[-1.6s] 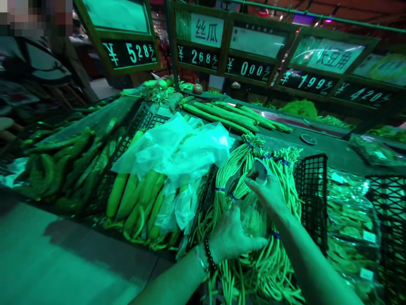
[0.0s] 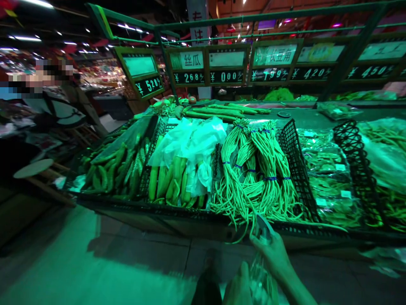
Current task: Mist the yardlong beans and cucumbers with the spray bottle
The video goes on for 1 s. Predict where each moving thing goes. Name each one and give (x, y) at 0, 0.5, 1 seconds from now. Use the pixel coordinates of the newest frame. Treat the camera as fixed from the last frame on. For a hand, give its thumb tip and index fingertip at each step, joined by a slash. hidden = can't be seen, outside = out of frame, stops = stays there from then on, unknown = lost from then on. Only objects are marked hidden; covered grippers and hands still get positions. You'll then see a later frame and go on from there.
clear plastic spray bottle: (263, 267) (235, 234) (201, 196)
right hand: (250, 232)/(252, 228) (228, 211)/(234, 203) (191, 179)/(203, 170)

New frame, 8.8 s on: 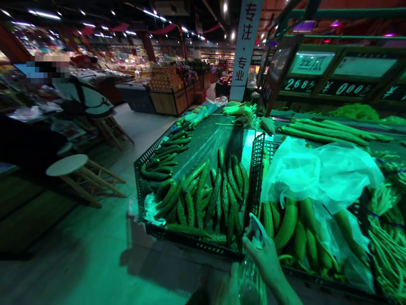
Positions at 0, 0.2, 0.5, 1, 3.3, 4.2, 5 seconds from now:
clear plastic spray bottle: (252, 267) (242, 249) (231, 221) (229, 190) (201, 287) (178, 208) (172, 238)
right hand: (244, 235)/(249, 218) (234, 219)/(242, 204) (224, 196)/(230, 188) (222, 169)/(229, 165) (198, 247)/(209, 235) (176, 182)/(192, 174) (178, 210)/(187, 209)

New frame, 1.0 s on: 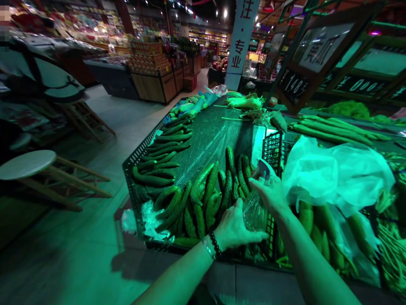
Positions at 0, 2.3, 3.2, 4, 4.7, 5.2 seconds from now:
clear plastic spray bottle: (257, 203) outside (201, 234) (192, 267) outside outside
left hand: (268, 240)/(249, 210) outside (197, 294)/(203, 238) outside/(192, 271) outside outside
right hand: (250, 178)/(254, 172) (230, 280)/(237, 258) (197, 201)/(212, 186) (195, 232)/(205, 227) (182, 287)/(195, 273) outside

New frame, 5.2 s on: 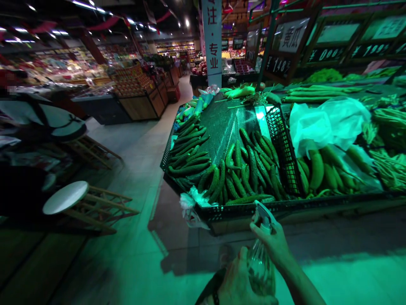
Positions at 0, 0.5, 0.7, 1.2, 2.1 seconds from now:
clear plastic spray bottle: (262, 256) (258, 260) (250, 252) (229, 236) (213, 222)
left hand: outside/(253, 261) outside/(250, 262) outside/(242, 259) (234, 282)/(225, 245) unknown
right hand: (250, 222)/(253, 218) (249, 227)/(252, 225) (243, 220)/(247, 211) (223, 207)/(230, 203) (211, 198)/(220, 193)

